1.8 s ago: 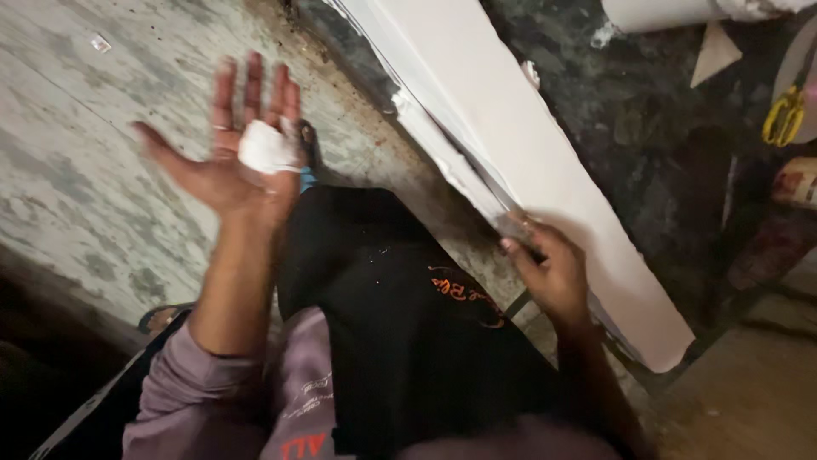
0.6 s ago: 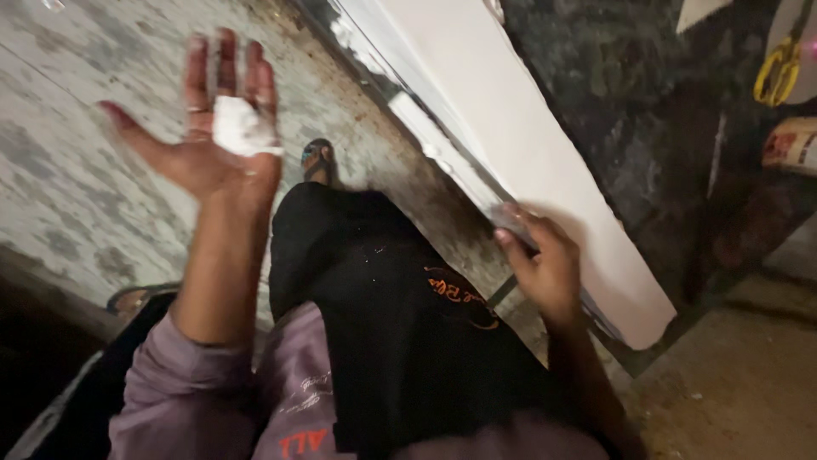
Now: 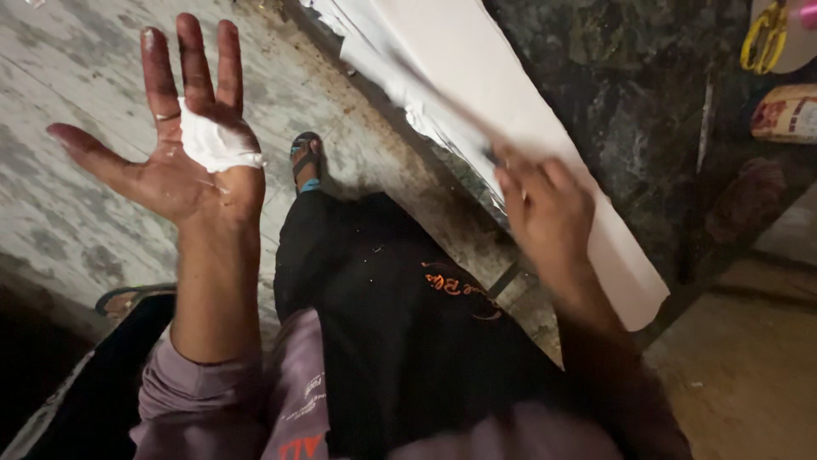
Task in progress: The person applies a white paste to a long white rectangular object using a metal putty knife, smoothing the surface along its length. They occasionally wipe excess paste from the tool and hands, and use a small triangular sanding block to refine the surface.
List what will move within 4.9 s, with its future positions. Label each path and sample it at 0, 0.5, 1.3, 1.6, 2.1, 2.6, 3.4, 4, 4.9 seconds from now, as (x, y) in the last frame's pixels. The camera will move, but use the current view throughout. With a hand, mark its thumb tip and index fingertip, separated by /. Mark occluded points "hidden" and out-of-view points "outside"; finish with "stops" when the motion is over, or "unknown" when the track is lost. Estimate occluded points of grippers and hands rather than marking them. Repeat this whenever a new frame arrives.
long metal palette knife: (447, 118) (463, 169) (472, 122) (475, 188) (432, 223) (414, 178) (410, 176) outside (386, 172)
left hand: (47, 138)/(152, 57) (94, 126)/(200, 57) (93, 120)/(207, 50) (133, 119)/(225, 48) (198, 105)/(331, 39) (197, 110)/(342, 26) (152, 10)/outside (45, 21)/outside (309, 123)/(444, 69)
right hand: (500, 175)/(507, 153) (492, 226)/(498, 200) (519, 178)/(524, 154) (507, 239)/(512, 215) (489, 275)/(488, 242) (504, 239)/(476, 206) (459, 242)/(449, 239) (657, 59)/outside (484, 238)/(471, 214)

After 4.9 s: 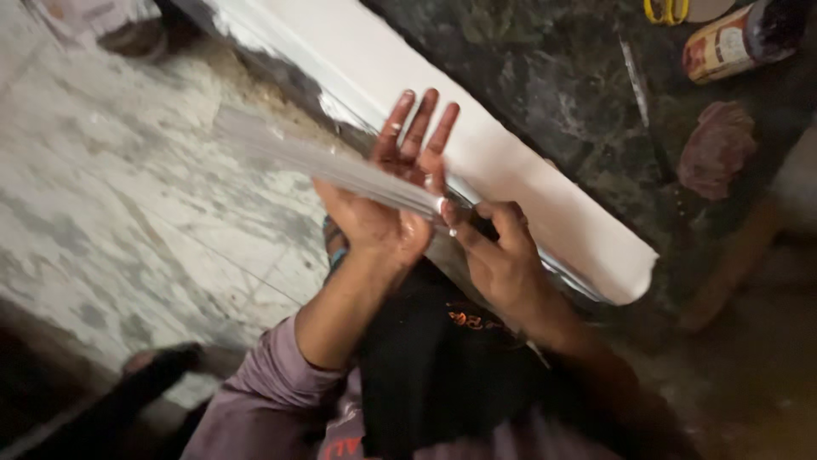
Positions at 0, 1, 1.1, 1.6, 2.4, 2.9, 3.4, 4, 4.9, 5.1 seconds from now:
long metal palette knife: (370, 181) (480, 151) (481, 109) (440, 110) (444, 226) (486, 165) (404, 208) (483, 160) (466, 220) (482, 172)
left hand: (295, 141)/(409, 82) (87, 271)/(165, 187) (106, 273)/(181, 197) (137, 255)/(218, 197) (198, 190)/(289, 138) (165, 213)/(239, 150) (301, 188)/(398, 142) (176, 213)/(253, 145) (205, 212)/(275, 151) (205, 210)/(272, 150)
right hand: (469, 232)/(453, 210) (524, 194)/(514, 180) (530, 167)/(529, 141) (490, 153)/(487, 126) (502, 248)/(498, 228) (532, 200)/(535, 189) (473, 257)/(473, 231) (531, 197)/(536, 188) (512, 255)/(514, 233) (522, 205)/(528, 198)

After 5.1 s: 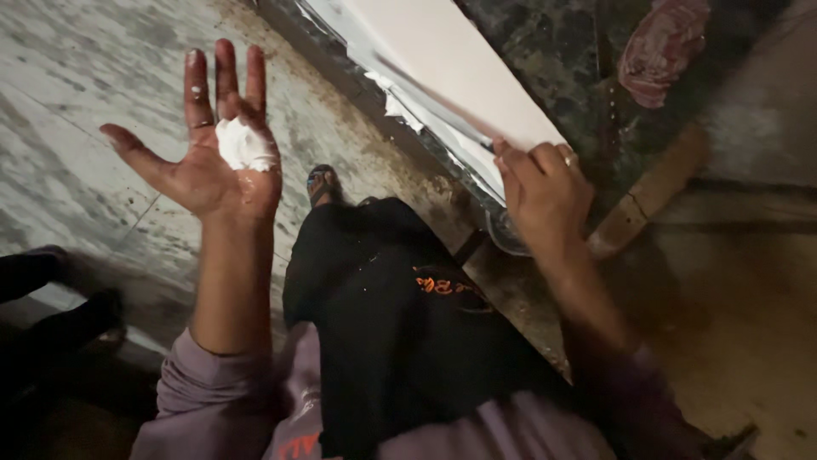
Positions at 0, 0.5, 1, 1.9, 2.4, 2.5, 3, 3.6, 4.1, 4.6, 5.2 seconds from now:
long metal palette knife: (457, 121) (463, 182) (407, 204) (442, 180) (378, 204) (409, 157) (458, 134) (368, 154) (276, 232) (293, 184) (280, 121)
left hand: (90, 132)/(190, 58) (113, 120)/(201, 62) (180, 130)/(289, 69) (141, 143)/(232, 82) (85, 153)/(200, 87) (62, 168)/(160, 88) (35, 146)/(142, 66) (310, 111)/(438, 94) (64, 220)/(187, 142) outside outside
right hand: (497, 165)/(504, 158) (504, 238)/(507, 216) (461, 242)/(463, 218) (480, 234)/(482, 210) (447, 237)/(450, 216) (460, 203)/(466, 187) (505, 176)/(514, 164) (454, 233)/(451, 207) (378, 261)/(364, 246) (352, 209)/(362, 228) (347, 154)/(359, 180)

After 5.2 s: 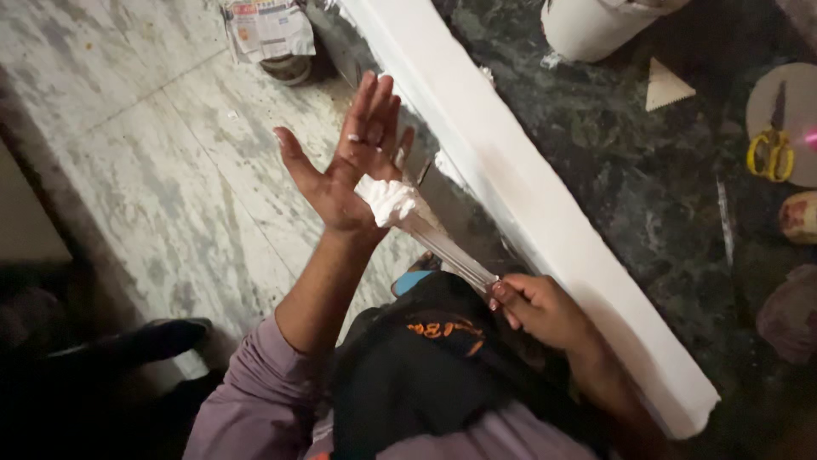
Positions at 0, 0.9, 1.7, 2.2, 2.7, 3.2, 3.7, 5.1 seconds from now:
long metal palette knife: (449, 252) (729, 229) (532, 98) (465, 103) (544, 147) (473, 81) (548, 148) (474, 176)
left hand: (276, 139)/(370, 74) outside outside outside outside outside outside outside
right hand: (495, 286)/(495, 308) (695, 279)/(690, 272) (554, 142)/(552, 116) (525, 157)/(520, 136) (564, 196)/(564, 189) (534, 174)/(539, 151) (574, 200)/(574, 192) (520, 216)/(514, 221)

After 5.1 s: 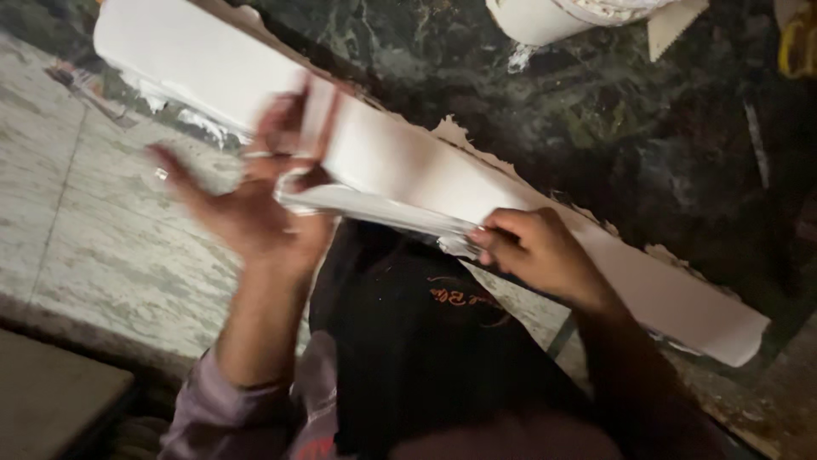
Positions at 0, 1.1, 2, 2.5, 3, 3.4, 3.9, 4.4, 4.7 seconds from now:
long metal palette knife: (415, 220) (376, 170) (569, 200) (485, 203) (537, 205) (539, 175) (532, 236) (452, 213) (520, 167)
left hand: (158, 153)/(264, 88) (313, 124)/(450, 109) (151, 170)/(237, 99) (144, 123)/(257, 65) (79, 180)/(146, 93) (291, 121)/(393, 100) (271, 110)/(377, 60) (197, 156)/(298, 102) (118, 224)/(198, 161)
right hand: (477, 240)/(475, 243) (495, 233)/(485, 212) (607, 242)/(603, 226) (540, 236)/(525, 214) (585, 245)/(585, 235) (594, 243)/(575, 243) (585, 267)/(575, 273) (551, 262)/(517, 230) (592, 219)/(582, 209)

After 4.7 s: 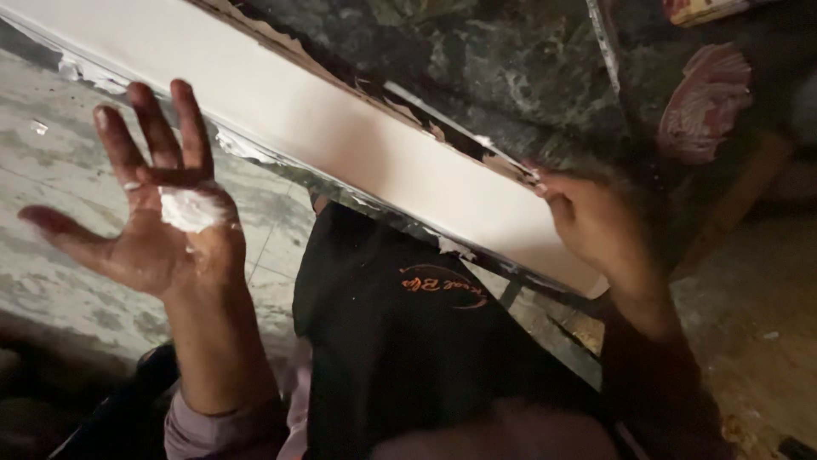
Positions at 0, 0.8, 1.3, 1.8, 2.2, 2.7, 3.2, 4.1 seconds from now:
long metal palette knife: (485, 143) (386, 139) (446, 197) (557, 164) (539, 187) (418, 165) (530, 124) outside
left hand: (8, 213)/(110, 134) (322, 118)/(469, 91) (305, 111)/(442, 90) (93, 148)/(221, 96) (77, 162)/(194, 108) (355, 119)/(488, 109) (185, 76)/(338, 7) (153, 23)/outside
right hand: (555, 198)/(545, 187) (490, 234)/(485, 211) (532, 257)/(515, 247) (601, 224)/(599, 216) (591, 229)/(586, 217) (512, 238)/(513, 208) (577, 207)/(564, 189) outside

